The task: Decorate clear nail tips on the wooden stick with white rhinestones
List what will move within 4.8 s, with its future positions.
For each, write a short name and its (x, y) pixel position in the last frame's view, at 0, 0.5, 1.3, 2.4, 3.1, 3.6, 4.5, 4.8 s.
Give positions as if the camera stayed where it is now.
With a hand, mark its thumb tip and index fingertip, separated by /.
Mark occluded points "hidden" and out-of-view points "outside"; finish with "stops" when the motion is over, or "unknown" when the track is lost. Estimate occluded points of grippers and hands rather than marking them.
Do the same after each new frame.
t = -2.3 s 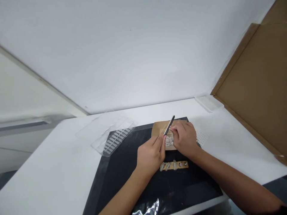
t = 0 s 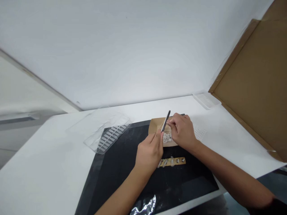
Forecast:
black nail file: (165, 122) (166, 122) (165, 122) (163, 122) (163, 121) (146, 118) (140, 131) (140, 131)
clear nail tip: (167, 122) (167, 121) (166, 124) (163, 126) (164, 124) (169, 127) (167, 134) (169, 135)
left hand: (163, 135)/(164, 132) (163, 135)/(164, 133) (162, 136)/(164, 133) (161, 135)/(163, 135) (160, 134)/(162, 134) (145, 126)/(144, 126) (166, 136)/(166, 140) (166, 136)/(167, 136)
right hand: (170, 122)/(172, 128) (169, 123)/(171, 129) (168, 123)/(171, 130) (166, 125)/(168, 130) (166, 124)/(168, 130) (171, 125)/(174, 129) (170, 134)/(173, 139) (169, 138)/(175, 145)

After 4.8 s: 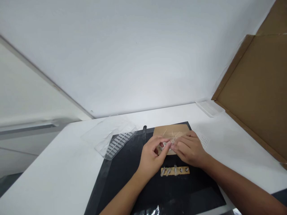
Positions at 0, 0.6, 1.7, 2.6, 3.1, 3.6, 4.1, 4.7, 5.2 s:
clear nail tip: (172, 143) (175, 145) (107, 203) (166, 184) (184, 168) (184, 169) (184, 170) (180, 169) (180, 169)
left hand: (169, 143)/(170, 144) (173, 148)/(177, 143) (100, 206)/(102, 206) (163, 186)/(166, 192) (183, 182)/(187, 169) (181, 181)/(185, 169) (179, 184)/(187, 175) (175, 183)/(181, 178) (166, 177)/(170, 173)
right hand: (173, 145)/(178, 152) (172, 150)/(180, 156) (188, 169)/(186, 160) (179, 175)/(179, 164) (184, 173)/(178, 164) (186, 174)/(182, 156) (185, 175)/(182, 168) (184, 174)/(187, 171) (184, 175)/(184, 169)

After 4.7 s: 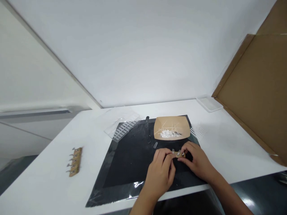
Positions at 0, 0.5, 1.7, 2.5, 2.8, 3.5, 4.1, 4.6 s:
black nail file: (148, 128) (148, 128) (148, 128) (148, 128) (146, 124) (149, 126) (153, 116) (167, 125)
clear nail tip: (156, 145) (156, 145) (146, 132) (154, 117) (179, 101) (180, 101) (174, 109) (170, 122)
left hand: (171, 161)/(176, 158) (164, 156)/(168, 153) (145, 134)/(146, 136) (154, 126)/(151, 125) (143, 124)/(144, 125) (143, 131)/(142, 133) (146, 121)/(148, 118) (157, 130)/(162, 124)
right hand: (180, 157)/(182, 154) (180, 158)/(180, 153) (180, 160)/(179, 153) (158, 114)/(159, 120) (183, 95)/(183, 101) (181, 100)/(183, 104) (177, 109)/(175, 112) (170, 122)/(172, 128)

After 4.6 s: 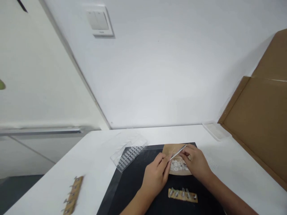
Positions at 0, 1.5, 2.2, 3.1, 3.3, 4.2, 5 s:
clear nail tip: (180, 152) (180, 152) (175, 155) (175, 156) (174, 155) (174, 156) (173, 157)

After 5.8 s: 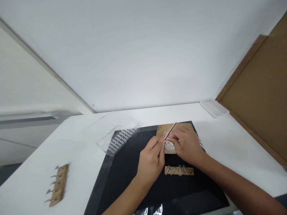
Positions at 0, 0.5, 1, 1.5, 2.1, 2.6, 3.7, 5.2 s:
black nail file: (170, 132) (169, 132) (170, 132) (170, 131) (145, 130) (152, 138) stops
clear nail tip: (167, 138) (167, 139) (167, 138) (167, 138) (168, 140) (173, 143) (176, 146) (174, 146)
left hand: (164, 142)/(170, 140) (164, 142)/(169, 138) (164, 143)/(170, 138) (162, 141)/(167, 136) (151, 133)/(147, 138) (170, 143)/(170, 146) (173, 148)/(173, 147) (173, 148)/(173, 142)
right hand: (169, 134)/(173, 140) (170, 134)/(172, 141) (171, 134)/(173, 140) (170, 135)/(173, 142) (171, 141)/(178, 149) (175, 143)/(179, 150) (174, 148)/(180, 154) (169, 150)/(179, 149)

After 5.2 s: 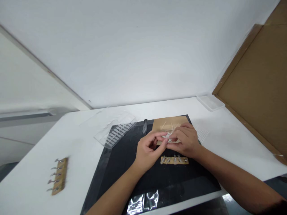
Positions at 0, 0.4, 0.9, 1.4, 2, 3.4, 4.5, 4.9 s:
clear nail tip: (168, 137) (168, 137) (167, 138) (168, 138) (178, 156) (187, 160) (183, 160) (184, 159)
left hand: (166, 140)/(167, 134) (166, 139)/(167, 136) (167, 139)/(164, 137) (166, 139)/(161, 141) (177, 157)/(178, 155) (185, 169)/(190, 162) (181, 162)/(184, 157) (178, 162)/(180, 163)
right hand: (163, 141)/(173, 141) (164, 140)/(171, 138) (164, 139)/(169, 128) (164, 142)/(167, 137) (186, 172)/(191, 158) (181, 164)/(189, 158) (185, 162)/(187, 163) (185, 160)/(189, 165)

